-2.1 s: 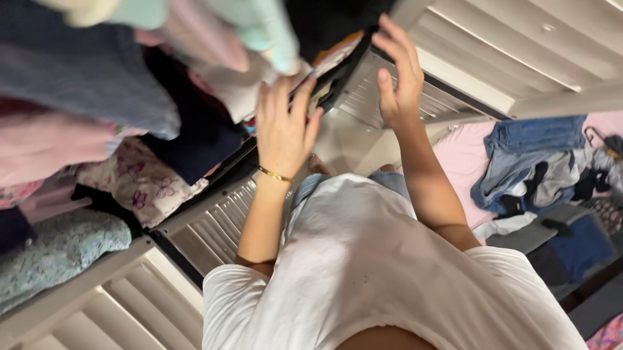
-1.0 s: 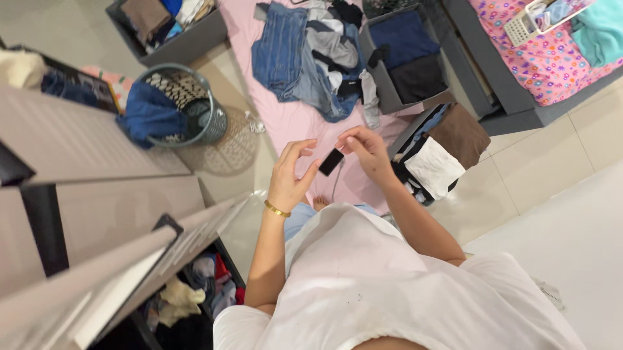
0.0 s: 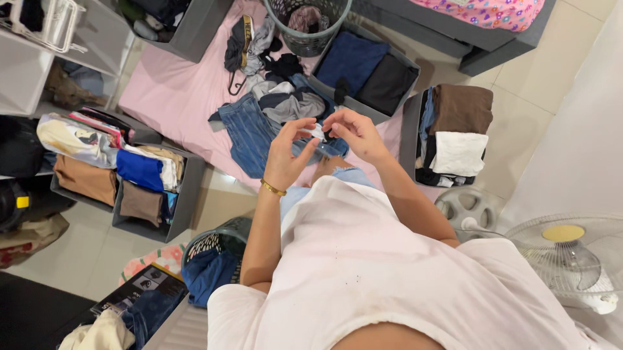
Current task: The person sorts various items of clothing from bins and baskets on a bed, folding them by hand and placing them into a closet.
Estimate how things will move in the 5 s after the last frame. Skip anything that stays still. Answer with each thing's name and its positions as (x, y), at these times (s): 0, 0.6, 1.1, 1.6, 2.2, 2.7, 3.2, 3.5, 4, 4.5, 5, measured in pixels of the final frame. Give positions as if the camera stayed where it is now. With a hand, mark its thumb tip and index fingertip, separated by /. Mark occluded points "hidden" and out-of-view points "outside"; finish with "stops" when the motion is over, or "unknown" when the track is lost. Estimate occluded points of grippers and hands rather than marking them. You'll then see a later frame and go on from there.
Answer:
left hand: (317, 143)/(313, 122) (268, 69)/(260, 52) outside outside outside outside outside outside outside outside outside
right hand: (334, 127)/(327, 125) (302, 68)/(296, 69) outside outside outside outside outside outside unknown

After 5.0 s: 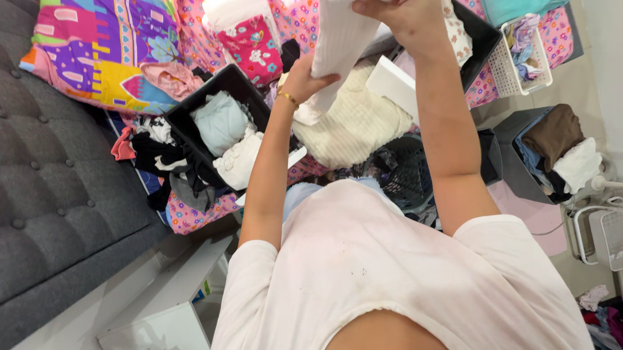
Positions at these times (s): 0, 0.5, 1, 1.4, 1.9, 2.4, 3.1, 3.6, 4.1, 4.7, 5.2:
white ribbed leggings: (339, 44) (368, 12) (387, 24) (338, 96) (334, 110) (336, 111) (345, 140) (345, 126) (341, 131) stops
left hand: (337, 76)/(332, 57) (344, 24)/(340, 7) (342, 58)/(342, 46) (357, 142)/(351, 136) (356, 166)/(356, 164) (354, 157)/(354, 153) (353, 163)/(356, 152) (348, 125)/(346, 125) (338, 133)/(337, 128) (339, 125)/(331, 119) (340, 130)/(327, 127)

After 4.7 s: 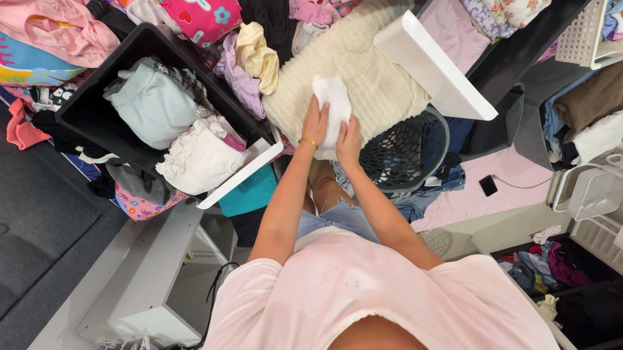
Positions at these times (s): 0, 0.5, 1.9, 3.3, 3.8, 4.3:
white ribbed leggings: (332, 112) (331, 109) (398, 190) outside outside outside
left hand: (330, 103)/(319, 91) (330, 109)/(313, 98) (397, 193)/(392, 180) outside outside outside
right hand: (344, 122)/(348, 114) (344, 123)/(353, 107) (417, 206)/(425, 194) outside outside outside

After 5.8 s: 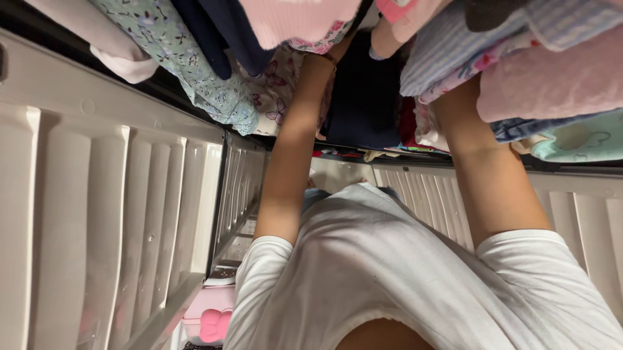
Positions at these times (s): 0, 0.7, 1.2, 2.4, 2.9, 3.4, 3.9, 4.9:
left hand: (352, 15)/(344, 2) (414, 132)/(417, 109) (536, 329)/(553, 323) outside outside outside outside outside
right hand: (387, 22)/outside (425, 157)/(435, 128) (541, 329)/(552, 321) outside outside outside outside outside

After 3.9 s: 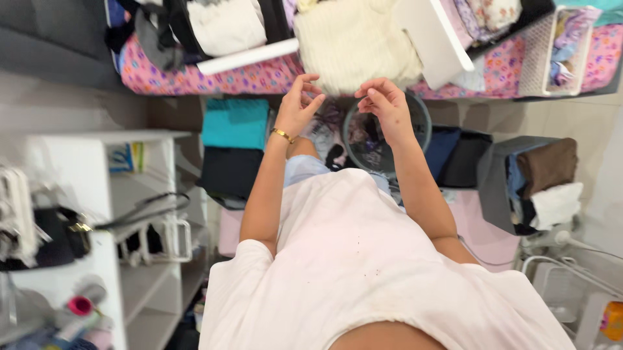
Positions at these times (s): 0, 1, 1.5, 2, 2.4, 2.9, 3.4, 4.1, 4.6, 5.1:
pink bunny-print garment: hidden outside outside outside outside outside outside (373, 44) (409, 207) (414, 334)
left hand: (323, 99)/(316, 78) outside outside outside outside outside outside (362, 46)/(368, 52) (421, 207)/(422, 206) (413, 329)/(413, 321)
right hand: (369, 92)/(363, 90) outside outside outside outside outside outside (376, 69)/(384, 62) (409, 221)/(413, 214) (411, 349)/(409, 333)

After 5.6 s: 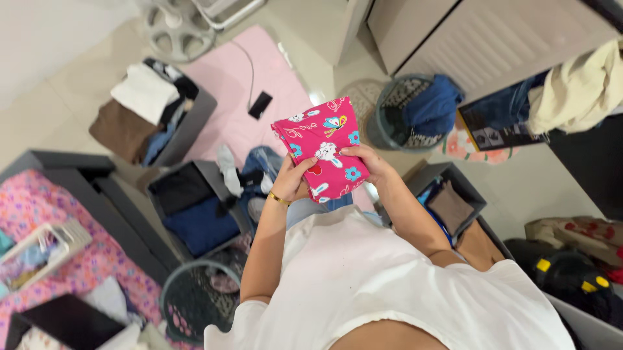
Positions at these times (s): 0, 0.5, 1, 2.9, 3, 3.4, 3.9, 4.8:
pink bunny-print garment: (323, 149) outside outside outside outside outside outside hidden
left hand: (314, 157)/(311, 145) outside outside outside outside outside outside outside
right hand: (345, 150)/(334, 145) outside outside outside outside outside outside outside

